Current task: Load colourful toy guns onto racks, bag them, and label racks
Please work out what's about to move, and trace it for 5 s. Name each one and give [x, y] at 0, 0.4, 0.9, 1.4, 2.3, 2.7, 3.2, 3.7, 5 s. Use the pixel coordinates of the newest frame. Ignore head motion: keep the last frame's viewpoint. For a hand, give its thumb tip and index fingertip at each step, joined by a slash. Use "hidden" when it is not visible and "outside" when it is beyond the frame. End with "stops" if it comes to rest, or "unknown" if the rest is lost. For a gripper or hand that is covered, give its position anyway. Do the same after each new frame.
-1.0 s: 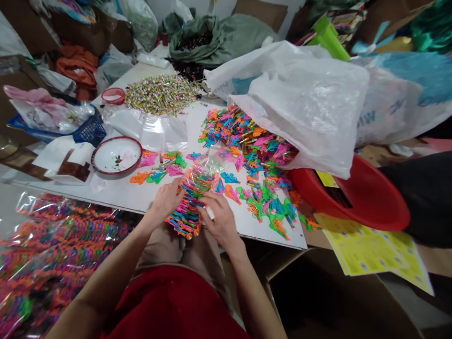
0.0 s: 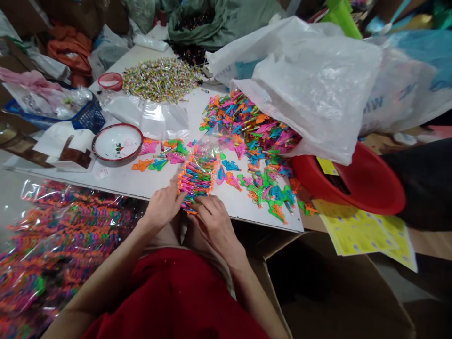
rack filled with colourful toy guns: [196, 183] [197, 183] [197, 179] [195, 181] [203, 213] [202, 213] [202, 220] [212, 206] [207, 168]
clear plastic packing bag: [201, 164] [202, 164] [203, 160] [202, 162] [205, 185] [206, 187] [205, 202] [211, 203] [203, 178]
left hand: [182, 190]/[176, 177] [179, 191]/[172, 177] [177, 196]/[178, 188] [182, 176]/[187, 167] [184, 205]/[181, 206] [182, 200]/[181, 203] [175, 222]/[177, 226] [179, 205]/[175, 216] [195, 211]/[204, 203]
right hand: [191, 214]/[190, 207] [195, 213]/[189, 207] [195, 208]/[192, 203] [217, 193]/[220, 181] [218, 209]/[218, 203] [222, 214]/[219, 218] [223, 241]/[221, 245] [236, 238]/[239, 247] [207, 223]/[208, 228]

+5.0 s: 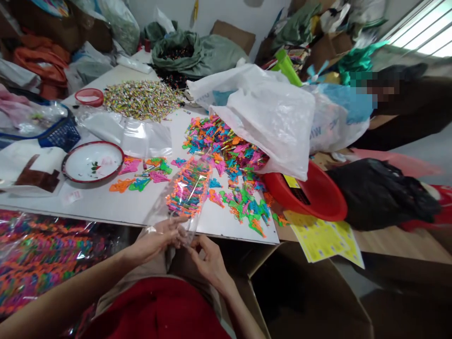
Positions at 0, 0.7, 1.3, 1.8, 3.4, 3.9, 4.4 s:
rack filled with colourful toy guns: [189, 189] outside outside outside hidden hidden hidden
clear plastic packing bag: [185, 199] outside outside outside hidden hidden hidden
right hand: [190, 247]/[191, 252] [155, 242]/[160, 241] [140, 231]/[146, 224] [139, 230]/[147, 223] [147, 224]/[145, 226] [183, 198]/[181, 198] [220, 164]/[222, 155]

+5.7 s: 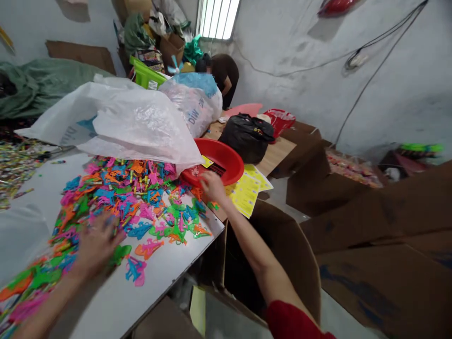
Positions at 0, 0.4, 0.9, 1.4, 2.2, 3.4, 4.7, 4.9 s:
black plastic rack: [215, 169] [215, 169] [224, 172] [235, 176] [233, 173] [121, 300] stops
small yellow label: [206, 162] [206, 162] [215, 165] [225, 169] [219, 176] hidden hidden hidden
blue toy gun: hidden hidden hidden hidden hidden hidden [46, 312] [79, 315]
left hand: [120, 227]/[121, 215] [161, 259]/[163, 242] [158, 258]/[164, 242] [153, 253]/[159, 240] [150, 245]/[158, 235] [82, 301]/[88, 290] [49, 318]/[64, 298] outside/[38, 314]
right hand: [199, 181]/[195, 178] [207, 166]/[209, 169] unknown

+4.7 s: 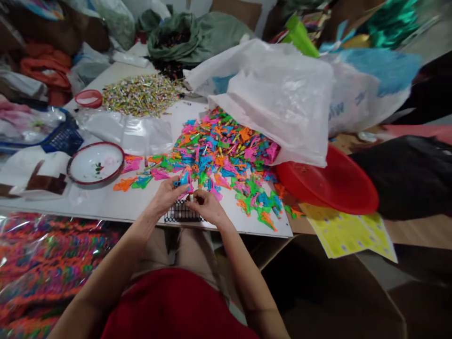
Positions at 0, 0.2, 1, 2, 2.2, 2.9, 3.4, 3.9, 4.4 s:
black plastic rack: [184, 212] [184, 212] [193, 212] [189, 221] [189, 219] stops
blue toy gun: [184, 181] [189, 197] [166, 207] [167, 200] hidden hidden hidden [164, 203] hidden
pink toy gun: hidden hidden [158, 174] [179, 184] [180, 180] [197, 188] [163, 201] [165, 197] [166, 193]
left hand: [191, 184]/[190, 181] [176, 190]/[175, 179] [160, 221]/[165, 210] [164, 201]/[166, 193] [169, 197]/[164, 185] [161, 201]/[163, 189] [159, 202]/[161, 186] [162, 204]/[159, 181] [162, 204]/[168, 184]
right hand: [185, 202]/[192, 204] [182, 203]/[187, 205] [162, 217]/[161, 215] [178, 177]/[178, 175] [183, 177]/[184, 175] [175, 195]/[178, 195] [167, 198]/[165, 199] unknown

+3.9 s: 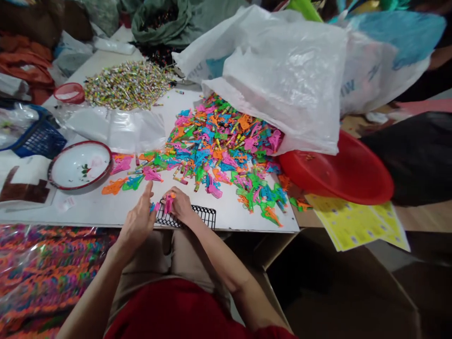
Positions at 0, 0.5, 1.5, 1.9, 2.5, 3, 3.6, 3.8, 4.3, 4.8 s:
black plastic rack: [186, 216] [184, 218] [187, 206] [187, 205] [190, 204] [186, 206] [188, 206] [187, 208] [190, 207] [188, 214]
pink toy gun: [159, 199] [161, 195] [155, 197] [156, 191] [158, 189] [157, 193] [158, 191] [156, 192] [158, 190] [156, 195]
blue toy gun: hidden hidden [167, 153] [172, 185] [177, 189] [181, 198] [187, 190] [172, 207] [163, 210] [161, 206]
left hand: [155, 209]/[150, 183] [154, 209]/[160, 186] [153, 206]/[163, 188] [155, 206]/[162, 186] [155, 205]/[163, 186] [155, 205]/[162, 186] [154, 206]/[162, 186] [154, 206]/[162, 186] [165, 198]/[164, 188] [157, 209]/[163, 191]

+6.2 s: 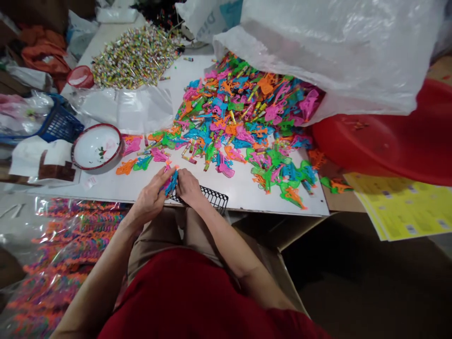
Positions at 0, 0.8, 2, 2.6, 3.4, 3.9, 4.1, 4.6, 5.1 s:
black plastic rack: [201, 196] [197, 197] [199, 187] [201, 185] [199, 182] [198, 182] [201, 182] [197, 187] [198, 192]
blue toy gun: [172, 183] [167, 190] [164, 191] [173, 184] [170, 185] [170, 183] [171, 182] [167, 183] [165, 187]
blue toy gun with orange tip: hidden hidden hidden hidden [188, 184] [174, 187] [175, 183] [172, 184] [171, 187]
left hand: [163, 190]/[173, 169] [162, 190]/[174, 174] [157, 167]/[175, 170] [171, 184]/[174, 174] [168, 182]/[173, 170] [168, 180]/[174, 171] [178, 184]/[175, 171] [167, 187]/[172, 172] [164, 190]/[171, 172]
right hand: [177, 181]/[175, 178] [173, 168]/[170, 160] [161, 196]/[163, 194] [192, 179]/[184, 175] [185, 188]/[184, 185] [179, 195]/[176, 195] [179, 197]/[175, 196] [210, 159]/[205, 159] [173, 177]/[171, 170]

